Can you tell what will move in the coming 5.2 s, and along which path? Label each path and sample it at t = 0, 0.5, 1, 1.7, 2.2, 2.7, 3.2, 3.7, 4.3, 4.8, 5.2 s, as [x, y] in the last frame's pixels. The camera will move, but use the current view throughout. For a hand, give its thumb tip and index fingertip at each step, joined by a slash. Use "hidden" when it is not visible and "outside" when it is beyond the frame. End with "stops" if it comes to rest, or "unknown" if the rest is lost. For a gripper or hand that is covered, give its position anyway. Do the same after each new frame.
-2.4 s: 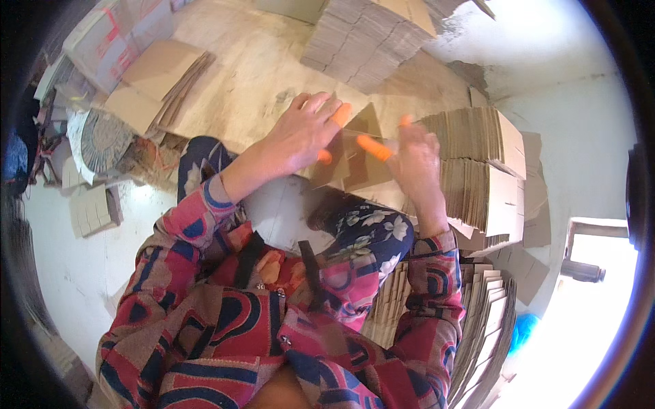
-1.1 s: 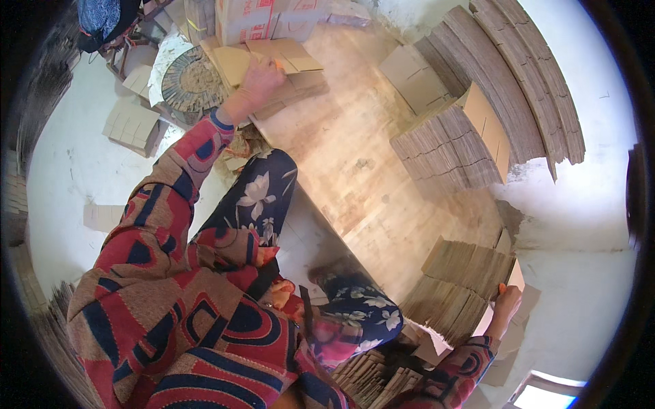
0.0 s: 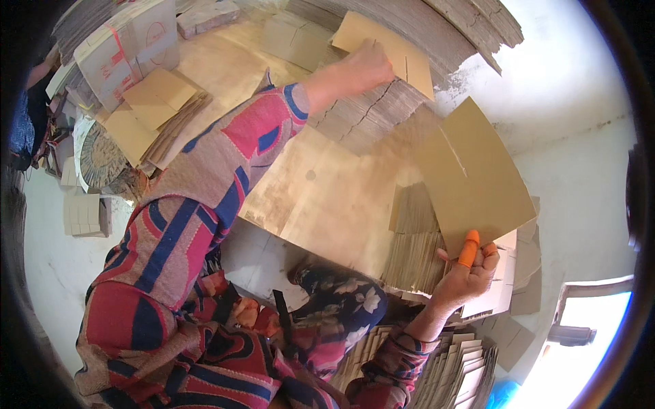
single-slot cardboard sheet: [476, 174] [461, 181] [467, 226] [408, 210] [369, 196] [359, 191] [360, 200] [360, 206] [346, 221] [340, 223] [340, 223]
long two-slot cardboard sheet: [389, 53] [398, 49] [322, 117] [318, 185] [318, 185] [325, 186] [325, 196] [322, 196] [330, 202] [326, 195] [325, 194]
single-slot cardboard sheet: hidden hidden hidden hidden hidden hidden hidden hidden [491, 291] [487, 274] [489, 277]
left hand: [373, 75]/[374, 69] [393, 51]/[391, 49] [327, 175]/[336, 167] [322, 186]/[320, 183] [323, 186]/[323, 183] [323, 192]/[328, 186] [325, 200]/[329, 194] [324, 201]/[327, 197] [318, 204]/[315, 203] [308, 218]/[315, 181] [297, 209]/[296, 179]
right hand: [473, 241]/[480, 237] [461, 248]/[469, 243] [476, 282]/[502, 274] [459, 229]/[474, 208] [404, 194]/[407, 196] [380, 190]/[391, 188] [378, 212]/[392, 176] [382, 218]/[397, 174] [439, 256]/[483, 249] [469, 275]/[474, 285] [468, 280]/[476, 280]

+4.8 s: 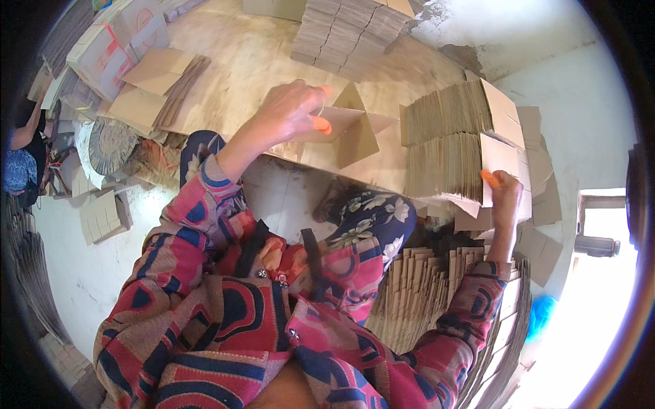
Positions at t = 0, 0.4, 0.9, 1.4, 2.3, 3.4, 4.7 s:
single-slot cardboard sheet: [355, 129] [356, 131] [351, 129] [351, 155] [358, 114] hidden hidden
long two-slot cardboard sheet: [336, 123] [332, 123] [323, 122] [312, 127] [321, 118] [310, 121] [152, 81]
single-slot cardboard sheet: [504, 169] [507, 171] [512, 123] [367, 83] [309, 132] hidden hidden
left hand: [325, 130]/[325, 96] [313, 125]/[307, 100] [308, 118]/[306, 109] [299, 117]/[308, 115] [312, 114]/[303, 114] [308, 132]/[302, 129] [231, 68]/[215, 66]
right hand: [487, 174]/[495, 184] [487, 179]/[495, 180] [548, 158]/[559, 135] [439, 77]/[439, 54] [330, 162]/[340, 116] [362, 129]/[361, 107] [509, 187]/[510, 195]

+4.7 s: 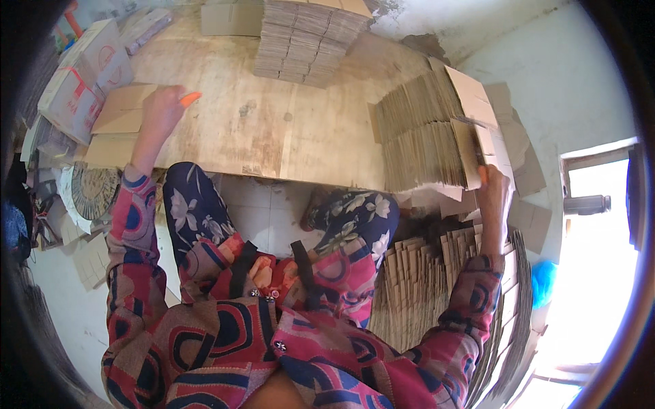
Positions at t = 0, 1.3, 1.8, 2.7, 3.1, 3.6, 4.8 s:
single-slot cardboard sheet: [481, 153] [455, 82] [421, 90] [330, 112] [322, 135] [327, 140] [319, 159]
long two-slot cardboard sheet: [333, 4] outside [309, 130] [297, 131] [296, 136] [305, 133] [290, 135]
single-slot cardboard sheet: hidden hidden hidden [474, 151] [474, 151] [474, 155] [313, 94]
left hand: [195, 97]/[179, 97] [328, 3]/[326, 0] [303, 120]/[303, 118] [307, 118]/[305, 116] [308, 119]/[304, 116] [286, 126]/[273, 104] [276, 125]/[275, 125]
right hand: [484, 168]/[487, 175] [470, 135]/[488, 123] [468, 116]/[482, 92] [360, 114]/[358, 97] [345, 144]/[365, 117] [453, 164]/[466, 172] [357, 91]/[369, 51]

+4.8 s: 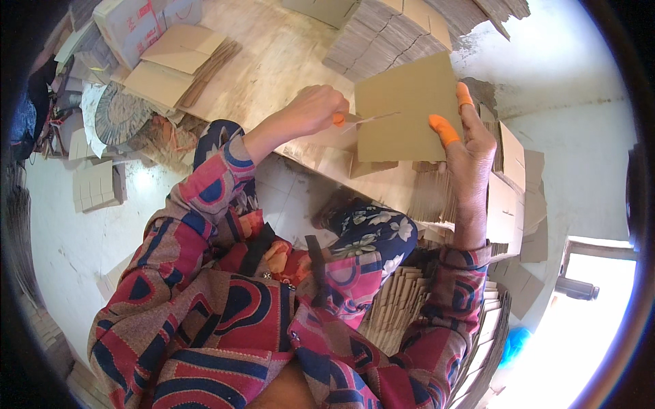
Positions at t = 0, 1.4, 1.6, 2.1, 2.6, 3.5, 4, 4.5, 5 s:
long two-slot cardboard sheet: [343, 133] [359, 145] [357, 146] [204, 41] [177, 59] [189, 52] [199, 42] stops
single-slot cardboard sheet: [406, 110] [356, 149] hidden hidden hidden hidden hidden hidden hidden
pile of flattened cardboard dividers: [184, 73] [184, 73] [184, 73] [184, 73] [184, 73] [196, 60] [206, 49] [202, 51] [199, 51]
left hand: [339, 120]/[337, 119] [359, 135]/[370, 127] [364, 138]/[364, 131] [236, 72]/[239, 58] [206, 73]/[189, 63] [179, 70]/[168, 79] [196, 63]/[175, 75] [177, 69]/[169, 73] [184, 61]/[163, 65]
right hand: [435, 121]/[458, 90] [386, 153]/[387, 149] [385, 152]/[386, 147] [428, 164]/[438, 144] [492, 214]/[511, 206] [475, 211]/[504, 215] [475, 214]/[502, 216] [477, 216]/[504, 218] [491, 223]/[495, 223]

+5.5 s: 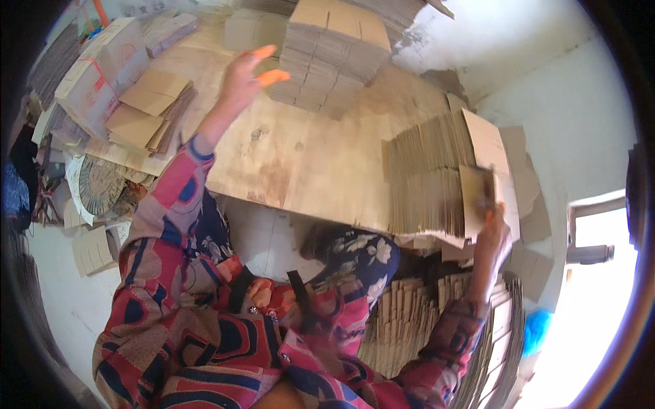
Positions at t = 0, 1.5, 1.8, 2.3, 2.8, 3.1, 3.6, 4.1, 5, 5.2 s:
single-slot cardboard sheet: [481, 199] [467, 149] [437, 141] [392, 138] [353, 155] [351, 152] [333, 175] [335, 180] [328, 200] [327, 200]
long two-slot cardboard sheet: [340, 20] [340, 20] [316, 167] [314, 171] [309, 168] [311, 168] [310, 170] [312, 170] [292, 171] [284, 173]
single-slot cardboard sheet: hidden hidden hidden hidden [480, 207] [480, 207] [480, 207] [486, 204] [344, 139] [318, 142]
left hand: [281, 74]/[273, 50] [337, 136]/[342, 129] [314, 150]/[312, 150] [315, 155]/[313, 156] [317, 157]/[316, 155] [317, 156]/[315, 155] [317, 155]/[315, 154] [323, 164]/[316, 132] [289, 158]/[288, 155] [290, 157]/[287, 154]
right hand: [491, 217]/[500, 207] [479, 178]/[511, 166] [467, 157]/[496, 136] [425, 141]/[451, 108] [375, 152]/[391, 114] [366, 155]/[385, 114] [335, 191]/[361, 140] [463, 209]/[478, 207] [405, 126]/[422, 100] [375, 126]/[389, 100]

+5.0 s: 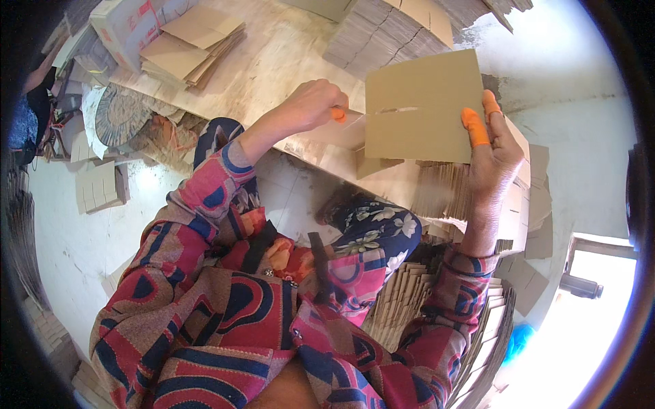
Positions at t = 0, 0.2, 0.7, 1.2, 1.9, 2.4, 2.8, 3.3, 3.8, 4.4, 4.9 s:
single-slot cardboard sheet: [375, 165] [375, 165] [389, 118] [381, 131] hidden hidden hidden hidden hidden hidden hidden
long two-slot cardboard sheet: [343, 129] [336, 129] [357, 118] [365, 134] [348, 148] [194, 25] [186, 40] [191, 36] [187, 38] stops
single-slot cardboard sheet: [423, 108] [399, 104] [344, 128] [359, 143] hidden hidden hidden hidden hidden hidden hidden
single-slot cardboard sheet: hidden [508, 210] [508, 210] [508, 210] [508, 210] [508, 210] [508, 210] [510, 208] [508, 148] [495, 113] [537, 141]
long two-slot cardboard sheet: [424, 15] [424, 15] [424, 15] [424, 15] [424, 15] [424, 15] [424, 15] [424, 15] [424, 15] [415, 14] [459, 66]
left hand: [340, 117]/[338, 113] [341, 115]/[338, 112] [341, 116]/[337, 110] [352, 114]/[385, 101] [345, 139]/[341, 136] [220, 42]/[217, 41] [208, 46]/[199, 48] [252, 34]/[235, 31] [401, 25]/[401, 4] [398, 15]/[402, 8] [422, 59]/[425, 51]
right hand: [469, 114]/[486, 96] [440, 106]/[457, 87] [359, 148]/[370, 117] [380, 148]/[394, 140] [377, 151]/[377, 137] [449, 201]/[462, 188] [491, 216]/[513, 222] [501, 217]/[500, 224] [529, 192]/[537, 185] [515, 161]/[520, 157] [548, 191]/[560, 188]

